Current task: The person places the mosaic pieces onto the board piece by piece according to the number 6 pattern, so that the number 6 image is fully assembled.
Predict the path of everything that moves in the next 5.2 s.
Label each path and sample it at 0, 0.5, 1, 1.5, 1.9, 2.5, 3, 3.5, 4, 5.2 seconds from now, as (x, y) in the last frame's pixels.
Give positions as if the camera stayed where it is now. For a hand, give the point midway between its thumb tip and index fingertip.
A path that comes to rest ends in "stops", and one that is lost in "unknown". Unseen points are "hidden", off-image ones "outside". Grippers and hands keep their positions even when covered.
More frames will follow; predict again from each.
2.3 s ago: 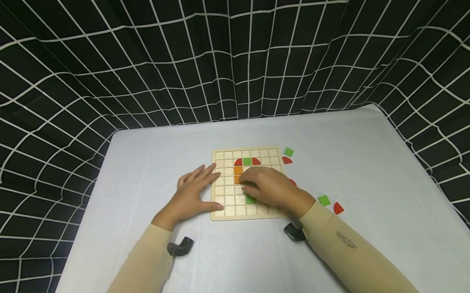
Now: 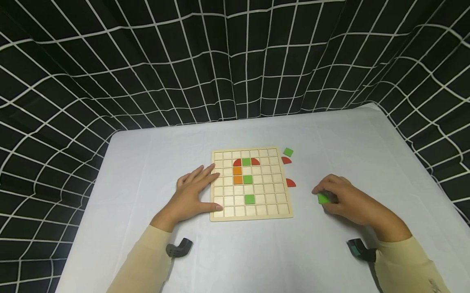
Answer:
green square tile: (323, 199) (319, 195) (317, 189) (299, 189) (274, 193) (248, 191) (238, 188) stops
right hand: (323, 201) (320, 195) (319, 191) (302, 191) (277, 194) (250, 193) (239, 189) (241, 190) (246, 193) (278, 183)

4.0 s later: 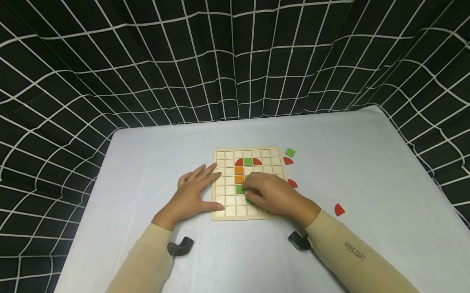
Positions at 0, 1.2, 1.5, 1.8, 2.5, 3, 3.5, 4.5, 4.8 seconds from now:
red quarter-circle tile: (292, 183) (292, 183) (292, 183) (292, 183) (293, 184) (291, 178) (285, 181) (260, 179) (259, 179)
right hand: (248, 193) (280, 183) (292, 177) (296, 182) (295, 186) (295, 181) (290, 177) (264, 176) (263, 175)

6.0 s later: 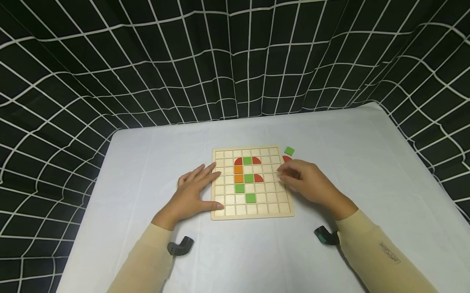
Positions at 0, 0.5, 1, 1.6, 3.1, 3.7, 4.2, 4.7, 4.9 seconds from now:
right hand: (285, 175) (308, 173) (327, 178) (338, 198) (341, 209) stops

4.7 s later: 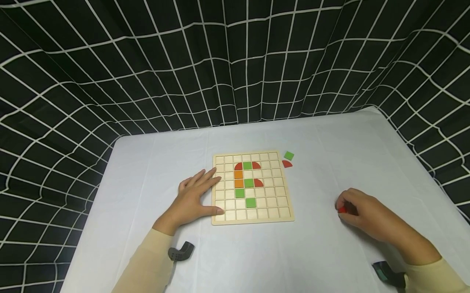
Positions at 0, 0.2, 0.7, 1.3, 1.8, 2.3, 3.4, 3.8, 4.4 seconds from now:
red quarter-circle tile: (342, 210) (342, 209) (331, 206) (318, 203) (307, 198) (293, 199) (270, 204) (263, 203) (263, 202)
right hand: (343, 214) (342, 212) (336, 207) (324, 202) (313, 197) (298, 199) (276, 201) (269, 201) (266, 199)

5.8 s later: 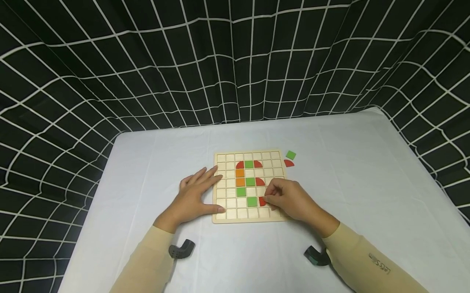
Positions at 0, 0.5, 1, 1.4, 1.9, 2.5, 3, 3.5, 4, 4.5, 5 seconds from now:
right hand: (271, 200) (269, 201) (267, 200) (264, 202) (264, 203) (265, 201) (278, 181) (293, 167) (298, 161) (294, 160) (292, 164)

